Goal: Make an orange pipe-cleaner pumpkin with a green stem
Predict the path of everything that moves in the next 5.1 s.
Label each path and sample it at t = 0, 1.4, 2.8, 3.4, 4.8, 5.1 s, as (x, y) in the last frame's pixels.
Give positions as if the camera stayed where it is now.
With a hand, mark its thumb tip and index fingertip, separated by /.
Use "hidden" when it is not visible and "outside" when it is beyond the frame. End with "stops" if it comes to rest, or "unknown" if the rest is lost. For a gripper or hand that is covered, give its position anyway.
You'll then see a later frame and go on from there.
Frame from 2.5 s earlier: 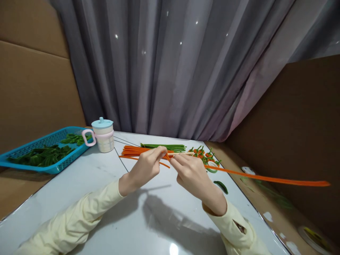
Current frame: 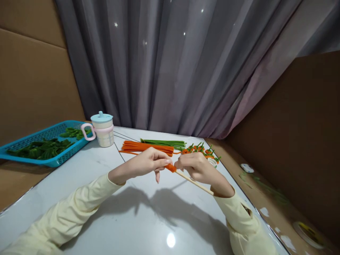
wooden stick: (185, 178) (173, 147) (182, 150) (176, 148) (177, 161) (180, 171)
orange pipe cleaner: (171, 168) (169, 152) (172, 152) (168, 154) (172, 158) (172, 167)
left hand: (175, 162)/(173, 172) (153, 155)/(167, 149) (168, 153)/(175, 150) (167, 154)/(172, 151) (170, 159)/(167, 166) (173, 165)/(169, 175)
right hand: (185, 164)/(175, 173) (175, 159)/(173, 167) (172, 154)/(174, 165) (170, 155)/(172, 167) (186, 158)/(180, 165) (180, 160)/(176, 169)

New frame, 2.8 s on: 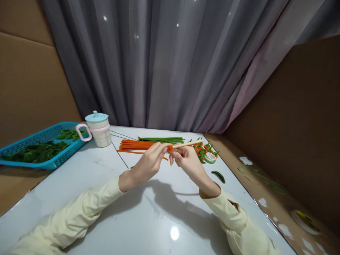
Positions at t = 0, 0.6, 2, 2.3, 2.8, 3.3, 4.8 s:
wooden stick: (180, 146) (173, 145) (175, 157) (178, 168) (186, 159) (179, 148) (185, 157)
orange pipe cleaner: (169, 149) (165, 151) (170, 155) (170, 164) (170, 156) (169, 151) (172, 156)
left hand: (165, 150)/(173, 147) (164, 151)/(169, 148) (167, 156)/(166, 163) (170, 162)/(167, 172) (171, 157)/(170, 162) (168, 155)/(173, 149) (168, 157)/(177, 150)
right hand: (169, 151)/(172, 162) (168, 152)/(170, 164) (184, 155)/(178, 162) (178, 157)/(174, 165) (174, 153)/(173, 159) (168, 153)/(169, 165) (175, 157)/(175, 162)

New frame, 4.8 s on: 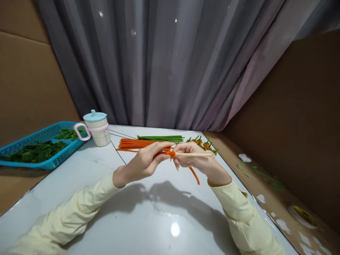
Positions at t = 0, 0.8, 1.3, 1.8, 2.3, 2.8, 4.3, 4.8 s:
wooden stick: (184, 154) (179, 163) (176, 146) (177, 164) (172, 147) (162, 182) (163, 180) (163, 169)
orange pipe cleaner: (171, 154) (172, 160) (168, 147) (169, 160) (165, 150) (159, 181) (159, 179) (158, 170)
left hand: (167, 155)/(176, 148) (169, 158)/(169, 167) (162, 149)/(171, 143) (165, 157)/(168, 163) (159, 149)/(169, 146) (157, 178)/(159, 183) (157, 175)/(161, 180) (153, 170)/(157, 170)
right hand: (174, 155)/(175, 160) (189, 156)/(179, 162) (167, 150)/(167, 158) (182, 157)/(176, 161) (168, 152)/(163, 159) (165, 181)/(165, 184) (163, 178)/(164, 183) (163, 178)/(164, 185)

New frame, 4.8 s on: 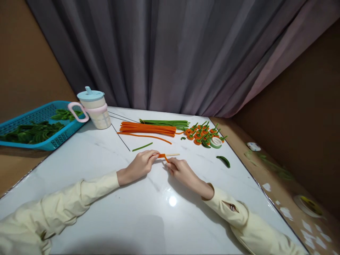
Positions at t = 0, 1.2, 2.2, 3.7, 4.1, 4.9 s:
wooden stick: (167, 155) (168, 156) (174, 153) (178, 152) (176, 148) (172, 151)
orange pipe cleaner: (163, 156) (165, 157) (167, 153) stops
left hand: (157, 155)/(161, 156) (157, 162)/(164, 160) (162, 151)/(163, 156) (164, 153)/(158, 156) (162, 148)/(160, 154) (159, 156)/(164, 156)
right hand: (167, 163)/(168, 171) (167, 159)/(165, 167) (172, 152)/(172, 158) (179, 149)/(174, 147) (177, 151)/(176, 144) (172, 153)/(169, 156)

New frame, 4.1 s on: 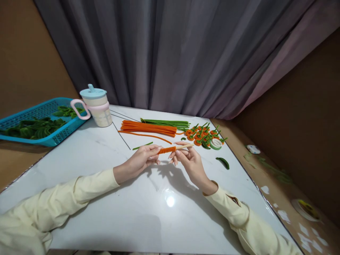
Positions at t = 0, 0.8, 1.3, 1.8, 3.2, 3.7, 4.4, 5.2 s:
wooden stick: (176, 148) (172, 151) (169, 156) (170, 161) (170, 162) (171, 166) stops
orange pipe cleaner: (167, 150) (167, 152) (166, 157) (168, 162) (165, 161) (168, 167) (166, 163) (167, 167)
left hand: (162, 148)/(160, 154) (159, 155)/(164, 156) (159, 161)/(165, 157) (160, 166)/(166, 163) (161, 157)/(162, 162) (155, 166)/(166, 167) (161, 163)/(163, 162) (158, 165)/(166, 166)
right hand: (177, 151)/(176, 144) (172, 153)/(169, 155) (170, 151)/(170, 160) (170, 158)/(171, 162) (167, 163)/(167, 166) (166, 170)/(173, 171) (165, 167)/(172, 171) (164, 170)/(172, 170)

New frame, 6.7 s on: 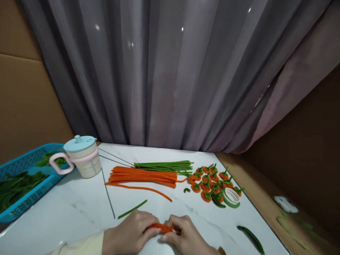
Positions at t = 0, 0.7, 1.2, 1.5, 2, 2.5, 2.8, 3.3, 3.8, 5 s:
wooden stick: (170, 230) (170, 228) (170, 229) (170, 228) (169, 229) (169, 229) (169, 230) (169, 230) (168, 230) (167, 217)
orange pipe cleaner: (163, 228) (162, 227) (162, 226) (164, 226) (163, 228) (162, 228) (162, 229) (161, 228) (162, 228) (161, 212)
left hand: (158, 228)/(159, 232) (158, 227)/(160, 229) (158, 229)/(160, 231) (158, 227)/(162, 229) (157, 229)/(160, 229) (157, 231)/(159, 229) (157, 231)/(159, 230) (158, 234)/(160, 230) (156, 230)/(162, 226) (155, 199)/(149, 204)
right hand: (157, 240)/(170, 237) (158, 236)/(168, 237) (159, 237)/(168, 239) (160, 238)/(167, 238) (160, 239)/(167, 239) (160, 238)/(167, 240) (159, 240)/(163, 231) (159, 237)/(162, 234) (159, 239)/(163, 236) (166, 225)/(166, 219)

